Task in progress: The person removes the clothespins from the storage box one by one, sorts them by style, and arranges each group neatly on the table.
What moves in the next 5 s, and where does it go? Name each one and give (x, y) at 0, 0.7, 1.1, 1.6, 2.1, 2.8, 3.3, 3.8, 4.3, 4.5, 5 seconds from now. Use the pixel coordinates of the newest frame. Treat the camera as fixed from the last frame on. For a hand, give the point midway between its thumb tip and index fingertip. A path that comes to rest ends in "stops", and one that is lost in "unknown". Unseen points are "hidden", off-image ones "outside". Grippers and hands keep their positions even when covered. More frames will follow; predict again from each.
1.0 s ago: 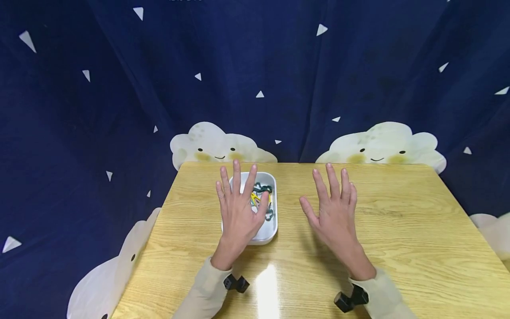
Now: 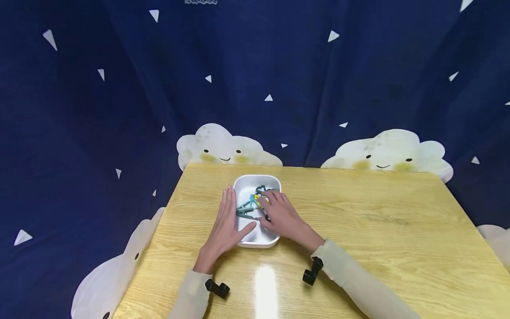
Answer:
dark green cloud-shaped clothespin: (261, 190) (261, 190) (258, 191) (254, 193) (250, 194) (247, 195) (246, 195) (247, 194) (247, 194) stops
left hand: (246, 206) (245, 209) (245, 211) (247, 215) (247, 217) unknown
right hand: (261, 208) (267, 194) (265, 195) (260, 196) (255, 197) (250, 200) (250, 199) (251, 197) (251, 197) (250, 196) (250, 193)

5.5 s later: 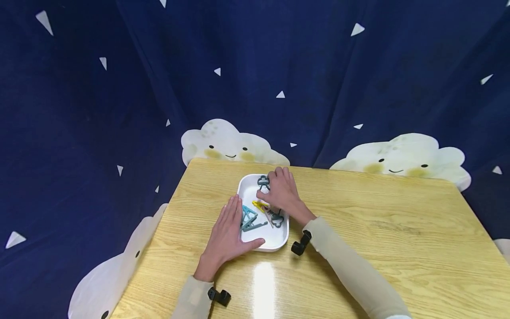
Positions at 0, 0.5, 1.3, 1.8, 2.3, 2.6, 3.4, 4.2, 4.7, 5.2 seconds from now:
dark green cloud-shaped clothespin: (264, 183) (279, 180) (296, 182) (302, 189) (306, 191) stops
right hand: (267, 186) (281, 184) (298, 185) (305, 193) (309, 195) (309, 194) (309, 192) (309, 192) (304, 188) (294, 184)

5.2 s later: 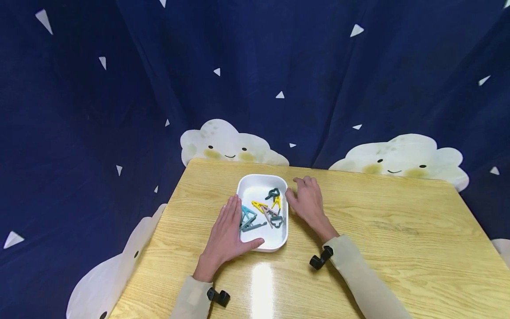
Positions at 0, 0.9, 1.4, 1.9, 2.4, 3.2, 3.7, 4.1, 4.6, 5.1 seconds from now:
dark green cloud-shaped clothespin: (273, 194) (270, 194) (266, 195) stops
right hand: (294, 184) (277, 197) (273, 198) (269, 199) (266, 202) stops

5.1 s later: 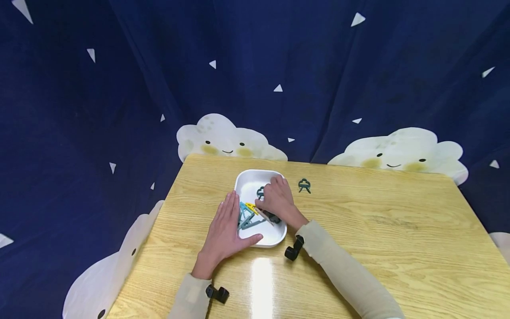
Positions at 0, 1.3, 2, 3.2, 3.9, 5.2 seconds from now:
dark green cloud-shaped clothespin: (274, 217) (273, 215) (272, 216) (282, 195) (311, 187) (318, 187)
right hand: (266, 201) (277, 219) (279, 221) (286, 196) (316, 188) (322, 188)

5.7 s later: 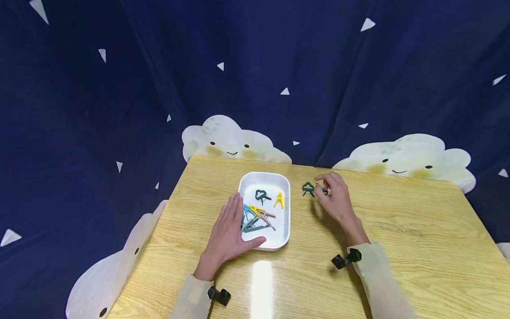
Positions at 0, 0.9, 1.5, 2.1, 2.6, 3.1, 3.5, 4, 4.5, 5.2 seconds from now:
dark green cloud-shaped clothespin: (262, 195) (262, 195) (262, 194) (262, 195) (262, 196) (261, 195) (260, 193) (261, 192) (265, 187) (282, 182)
right hand: (317, 182) (267, 187) (266, 195) (266, 201) (268, 203) (267, 203) (264, 197) (264, 194) (267, 191) (285, 185)

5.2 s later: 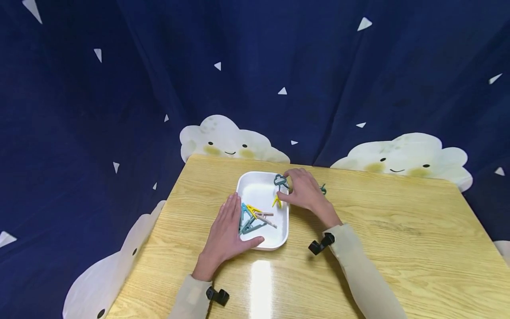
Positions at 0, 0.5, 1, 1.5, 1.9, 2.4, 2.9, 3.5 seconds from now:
dark green cloud-shaped clothespin: (280, 182) (298, 178) (314, 179) (326, 182) (333, 186) stops
right hand: (283, 185) (301, 182) (317, 182) (328, 185) (334, 189) stops

